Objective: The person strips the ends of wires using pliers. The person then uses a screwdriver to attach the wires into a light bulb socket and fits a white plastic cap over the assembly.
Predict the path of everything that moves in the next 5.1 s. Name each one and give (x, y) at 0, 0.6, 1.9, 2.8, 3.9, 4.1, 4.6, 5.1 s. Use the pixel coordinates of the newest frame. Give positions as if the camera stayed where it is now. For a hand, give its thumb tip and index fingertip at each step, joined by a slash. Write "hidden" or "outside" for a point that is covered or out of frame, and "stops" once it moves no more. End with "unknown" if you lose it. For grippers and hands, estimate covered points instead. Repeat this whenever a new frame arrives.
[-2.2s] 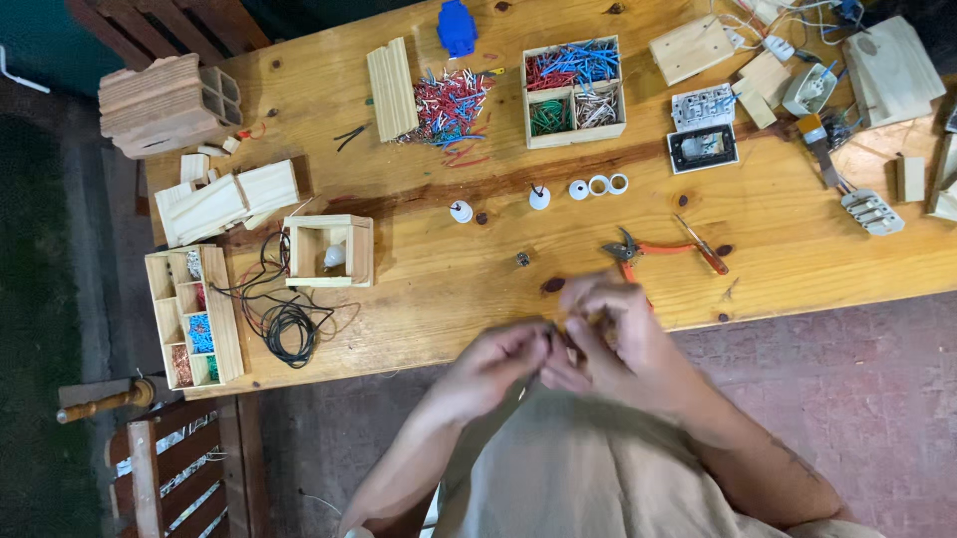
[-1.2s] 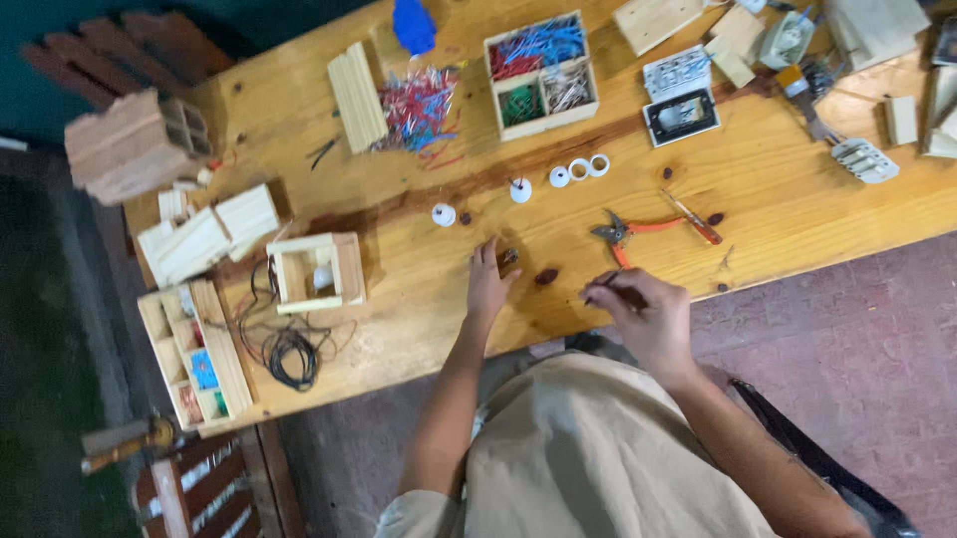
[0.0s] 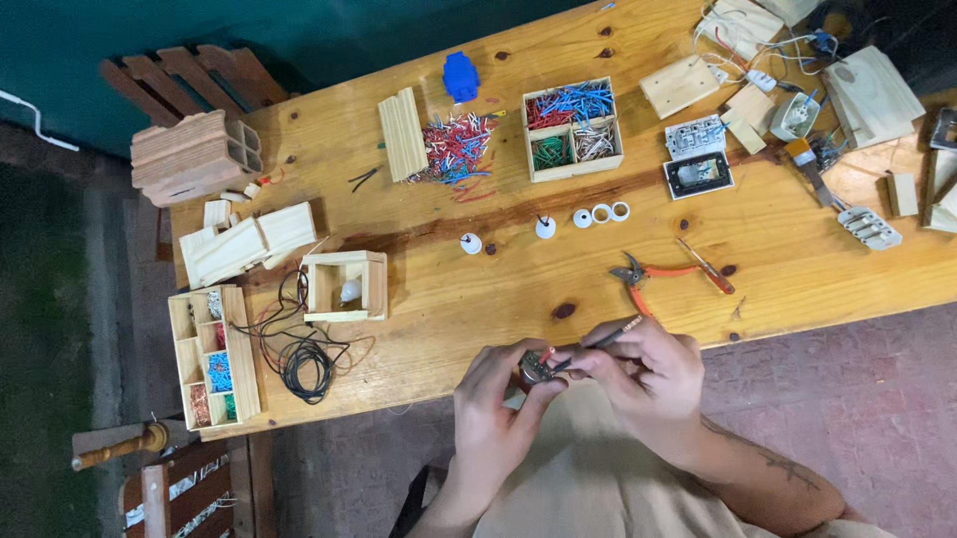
metal bulb socket with red wire: (534, 366) (543, 381) (525, 377) (528, 369) (548, 379) (543, 387) (496, 369) (481, 389)
short black wire: (598, 344) (619, 380) (585, 350) (568, 334) (539, 331) (532, 338) (470, 314) (463, 336)
orange-handled screwdriver: (709, 269) (709, 269) (709, 269) (709, 269) (709, 269) (711, 262) (676, 406) (602, 431)
left hand: (560, 379)/(548, 353) (573, 391)/(556, 361) (554, 382)/(542, 366) (545, 359)/(543, 369) (548, 355)/(550, 365) (541, 361)/(544, 370) (489, 343)/(499, 354) (476, 364)/(490, 371)
right hand: (576, 353)/(597, 347) (576, 391)/(602, 374) (556, 369)/(560, 354) (559, 349)/(556, 348) (720, 296)/(731, 291) (732, 282)/(729, 264) (734, 430)/(695, 391) (692, 446)/(700, 436)

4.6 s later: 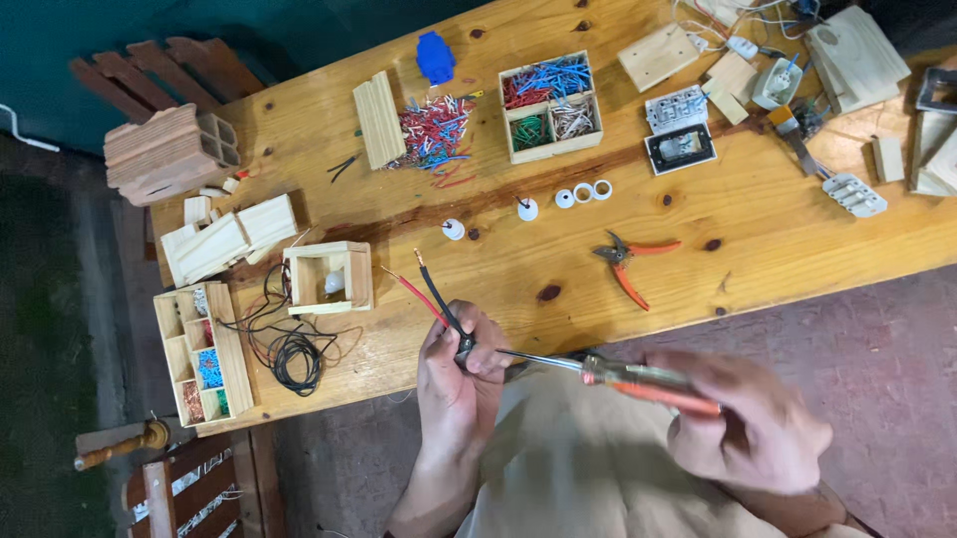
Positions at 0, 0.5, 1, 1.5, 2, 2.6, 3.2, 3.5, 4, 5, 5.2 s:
metal bulb socket with red wire: (464, 351) (451, 371) (458, 381) (463, 386) (464, 384) (474, 383) (477, 389) (461, 378) (457, 380) (472, 386) (472, 374)
short black wire: (438, 297) (430, 319) (443, 327) (448, 330) (451, 329) (465, 326) (471, 346) (439, 333) (439, 365) (480, 374) (485, 355)
orange-handled screwdriver: (621, 378) (504, 415) (512, 447) (525, 469) (527, 476) (547, 464) (550, 464) (538, 416) (573, 393) (570, 406) (564, 407)
left hand: (457, 326)/(469, 337) (442, 347)/(460, 354) (450, 357)/(467, 359) (457, 361)/(472, 365) (460, 359)/(473, 364) (471, 356)/(483, 364) (472, 374)/(486, 378) (450, 360)/(463, 364) (440, 370)/(456, 365) (440, 384)/(491, 371) (415, 368)/(483, 357)
right hand: (699, 401)/(662, 364) (659, 419)/(665, 409) (649, 451)/(663, 438) (661, 445)/(671, 447) (654, 488)/(666, 460) (660, 484)/(677, 464) (699, 450)/(690, 432) (646, 419)/(628, 362) (643, 403)/(622, 380) (658, 447)/(644, 381) (626, 435)/(647, 392)

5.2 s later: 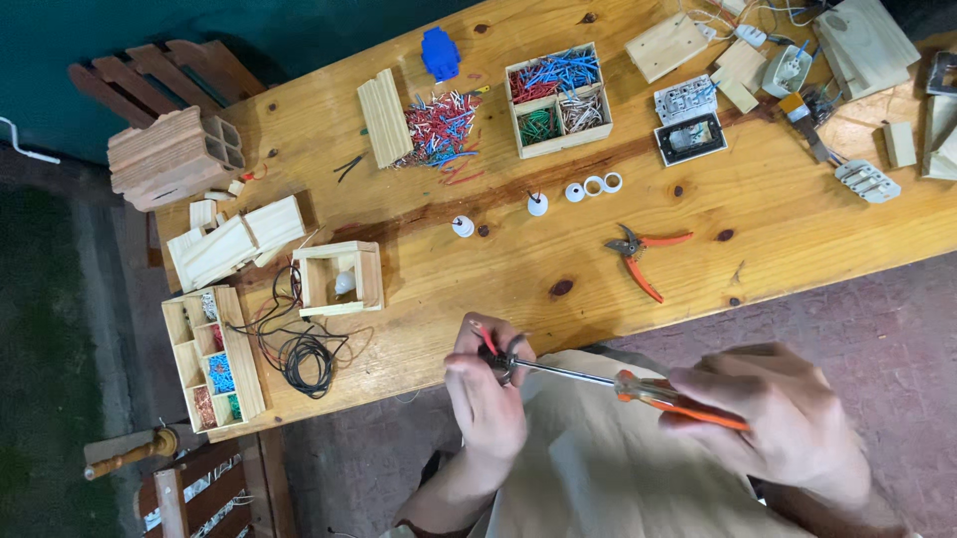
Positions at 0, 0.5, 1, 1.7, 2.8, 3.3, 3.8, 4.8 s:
metal bulb socket with red wire: (501, 368) (492, 357) (476, 356) (513, 366) (483, 371) (496, 376) (502, 385) (475, 360)
short black wire: (513, 348) (501, 322) (479, 321) (540, 349) (483, 350) (509, 351) (524, 375) (472, 336)
orange-handled screwdriver: (637, 390) (617, 370) (602, 364) (617, 359) (590, 371) (536, 374) (583, 376) (582, 367)
left hand: (444, 363)/(509, 351) (440, 352)/(485, 351) (427, 350)/(472, 342) (479, 380)/(509, 357) (478, 358)/(434, 372) (457, 388)/(494, 369) (482, 384)/(503, 376) (444, 337)/(464, 346)
right hand: (661, 424)/(684, 380) (634, 399)/(652, 367) (632, 408)/(634, 337) (625, 344)/(626, 353) (584, 392)/(564, 370) (612, 390)/(550, 367) (595, 383)/(551, 384) (598, 386)/(527, 361)

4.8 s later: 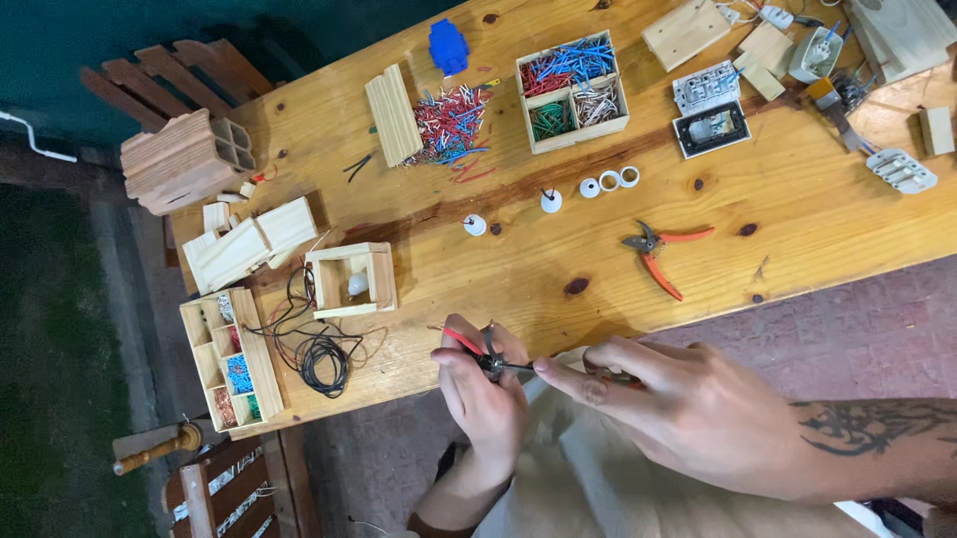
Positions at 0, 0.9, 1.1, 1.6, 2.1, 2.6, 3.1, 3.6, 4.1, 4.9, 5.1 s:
metal bulb socket with red wire: (492, 365) (490, 365) (499, 369) (511, 372) (503, 391) (470, 383) (476, 374) (482, 369) (493, 356) (496, 357) (530, 353)
short black wire: (489, 341) (481, 335) (499, 338) (528, 345) (527, 388) (492, 359) (493, 376) (496, 376) (504, 360) (532, 343) (539, 339)
orange-handled screwdriver: (604, 375) (595, 392) (582, 403) (579, 381) (583, 399) (576, 416) (555, 446) (550, 418) (562, 382) (610, 357) (599, 383)
left hand: (460, 342)/(481, 350) (488, 348)/(455, 345) (488, 357)/(458, 359) (480, 385)/(506, 364) (467, 395)/(491, 378) (458, 369)/(476, 366) (447, 339)/(508, 352) (444, 332)/(501, 374) (463, 322)/(502, 358) (471, 322)/(520, 362) (506, 321)/(540, 350)
right hand: (621, 394)/(547, 370) (616, 389)/(543, 369) (605, 407)/(544, 377) (631, 411)/(549, 376) (585, 397)/(541, 391) (597, 407)/(522, 388) (599, 415)/(520, 395) (597, 403)/(515, 381) (611, 411)/(524, 366) (585, 370)/(577, 371) (540, 378)/(541, 355)

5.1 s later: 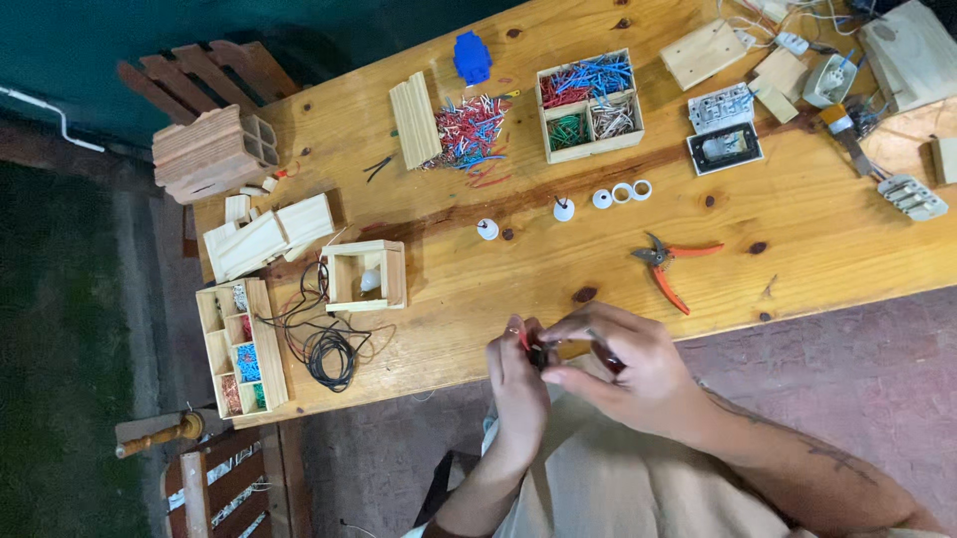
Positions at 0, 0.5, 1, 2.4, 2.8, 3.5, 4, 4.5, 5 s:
metal bulb socket with red wire: (537, 353) (543, 356) (545, 348) (528, 323) (504, 311) (505, 309) (516, 316) (515, 325) (520, 335)
short black wire: (546, 339) (550, 333) (541, 319) (528, 284) (511, 267) (516, 272) (528, 284) (535, 278) (541, 291)
orange-handled screwdriver: (606, 356) (601, 354) (607, 348) (744, 235) stops
left hand: (514, 319)/(546, 350) (545, 345)/(533, 327) (532, 316)/(560, 331) (518, 307)/(526, 305) (501, 302)/(508, 299) (502, 308)/(511, 304) (515, 310)/(523, 307) (519, 321)/(523, 315) (523, 322)/(532, 329)
right hand: (547, 370)/(548, 348) (551, 348)/(549, 348) (558, 333)/(556, 331) (527, 264)/(526, 245) (509, 260)/(504, 258) (525, 252)/(526, 241) (525, 264)/(528, 261) (539, 255)/(540, 248) (555, 264)/(560, 263)

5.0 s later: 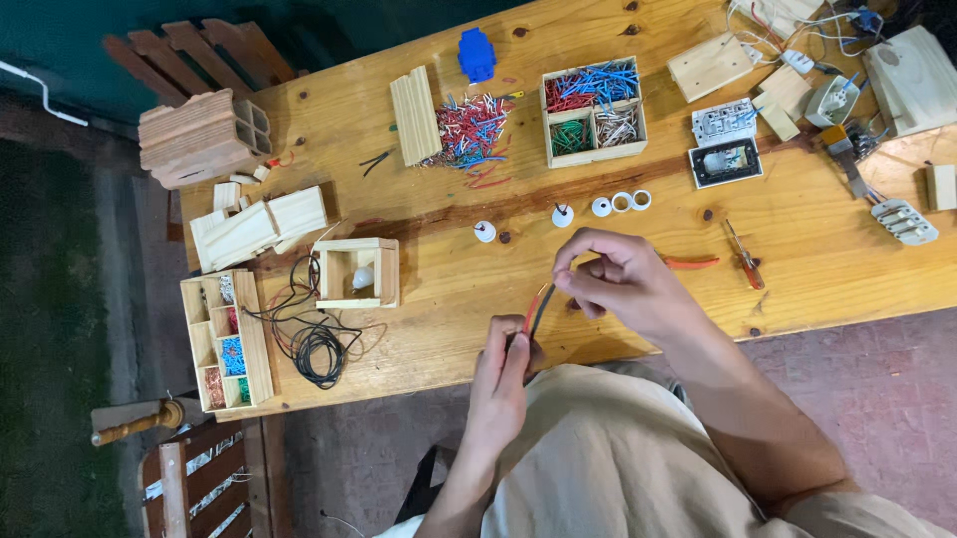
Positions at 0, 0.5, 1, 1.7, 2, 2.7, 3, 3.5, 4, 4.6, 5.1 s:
metal bulb socket with red wire: (517, 348) (520, 387) (518, 386) (523, 371) (520, 369) (518, 366) (520, 351) (528, 359) (514, 359) (492, 369) (507, 355)
short black wire: (541, 306) (549, 349) (545, 337) (536, 318) (538, 325) (534, 315) (531, 305) (537, 314) (526, 303) (497, 315) (521, 317)
white plastic socket cap: (601, 206) (601, 206) (601, 206) (601, 206) (601, 206) (601, 206) (601, 206) (601, 206) (601, 206) (598, 210) (538, 261)
left hand: (521, 335)/(530, 342) (527, 363)/(540, 374) (524, 354)/(526, 368) (520, 342)/(521, 349) (516, 339)/(519, 348) (511, 337)/(516, 348) (506, 329)/(513, 340) (519, 330)/(529, 345) (508, 334)/(513, 340) (476, 337)/(503, 356) (502, 328)/(515, 356)
right hand: (557, 281)/(562, 280) (572, 319)/(569, 316) (557, 312)/(570, 306) (543, 294)/(545, 300) (541, 312)/(554, 320) (533, 298)/(547, 312) (533, 295)/(536, 301) (537, 293)/(546, 313) (598, 228)/(594, 249) (603, 214)/(593, 199) (541, 294)/(530, 245)

